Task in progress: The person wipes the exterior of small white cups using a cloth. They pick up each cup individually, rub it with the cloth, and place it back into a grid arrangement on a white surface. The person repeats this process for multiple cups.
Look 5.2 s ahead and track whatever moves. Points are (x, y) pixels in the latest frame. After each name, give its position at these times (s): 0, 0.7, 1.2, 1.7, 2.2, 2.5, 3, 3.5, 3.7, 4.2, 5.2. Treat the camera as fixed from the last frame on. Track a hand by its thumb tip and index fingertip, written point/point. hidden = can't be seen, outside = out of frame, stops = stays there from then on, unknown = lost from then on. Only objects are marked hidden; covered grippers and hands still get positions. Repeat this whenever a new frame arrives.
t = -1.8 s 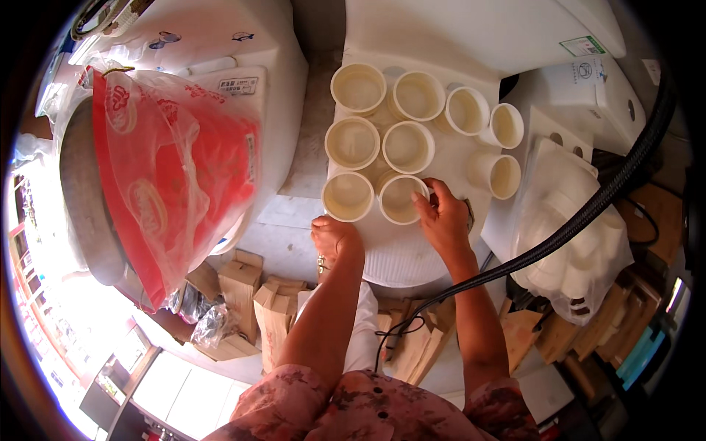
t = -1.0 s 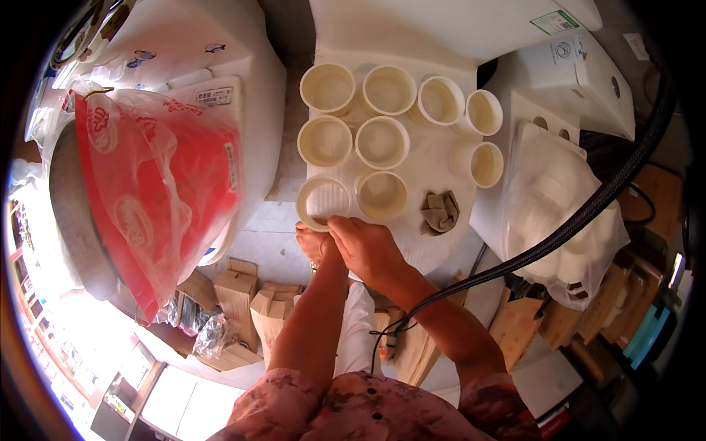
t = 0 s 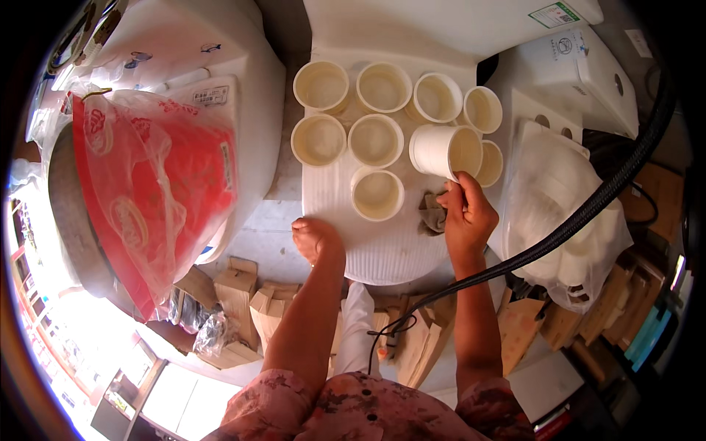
small white cup: (447, 152) (426, 147) (426, 147) (426, 147) (426, 147) (426, 147) (426, 147) (426, 147) (426, 147) (422, 181) (315, 203)
small white cup: (377, 194) (377, 194) (399, 201) (396, 202) (396, 202) (398, 201) (463, 205) stops
crumpled gray-brown cloth: (432, 213) (432, 213) (432, 213) (440, 224) (395, 256) stops
right hand: (452, 183)/(454, 171) (399, 201)/(402, 190) (419, 209)/(422, 196) (438, 223)/(448, 213) (419, 241)/(430, 225) (412, 209)/(417, 193) (474, 214)/(474, 207) (448, 213)/(452, 198) (420, 185)/(426, 164) (420, 209)/(417, 200) (378, 178)/(374, 158)

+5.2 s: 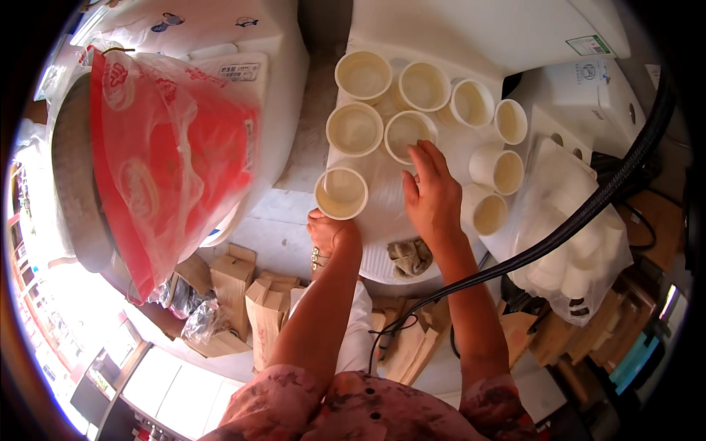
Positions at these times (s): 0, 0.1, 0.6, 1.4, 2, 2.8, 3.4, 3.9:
small white cup: (410, 136) (412, 136) (456, 156) (463, 155) stops
small white cup: (424, 87) (424, 87) (424, 87) (421, 90) (402, 133) (389, 135) stops
small white cup: (363, 75) (363, 75) (363, 75) (363, 75) (363, 75) (412, 67) (425, 77) (425, 77)
right hand: (408, 175)/(407, 154) (410, 168)/(409, 155) (442, 186)/(446, 171) (420, 121)/(418, 113) (396, 146)/(396, 136) (423, 93)/(419, 85) (412, 100)/(410, 91) (369, 91)/(369, 84)

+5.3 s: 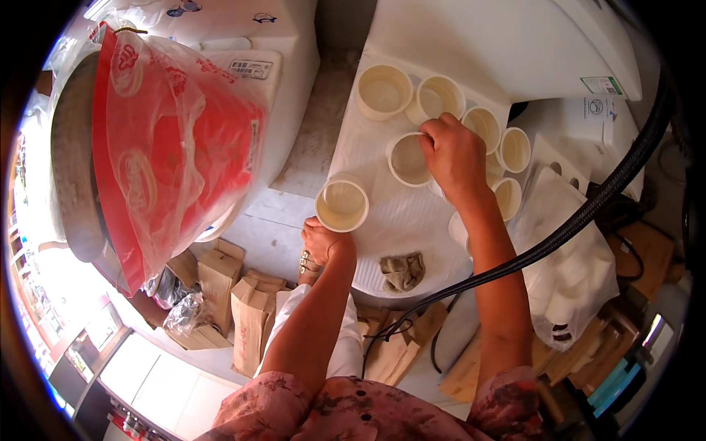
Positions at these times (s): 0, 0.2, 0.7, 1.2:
small white cup: (411, 159) (385, 153) (368, 145) (368, 145)
right hand: (423, 140)/(425, 132) (402, 132)/(407, 129) (452, 126)/(455, 121) (445, 131)/(448, 117)

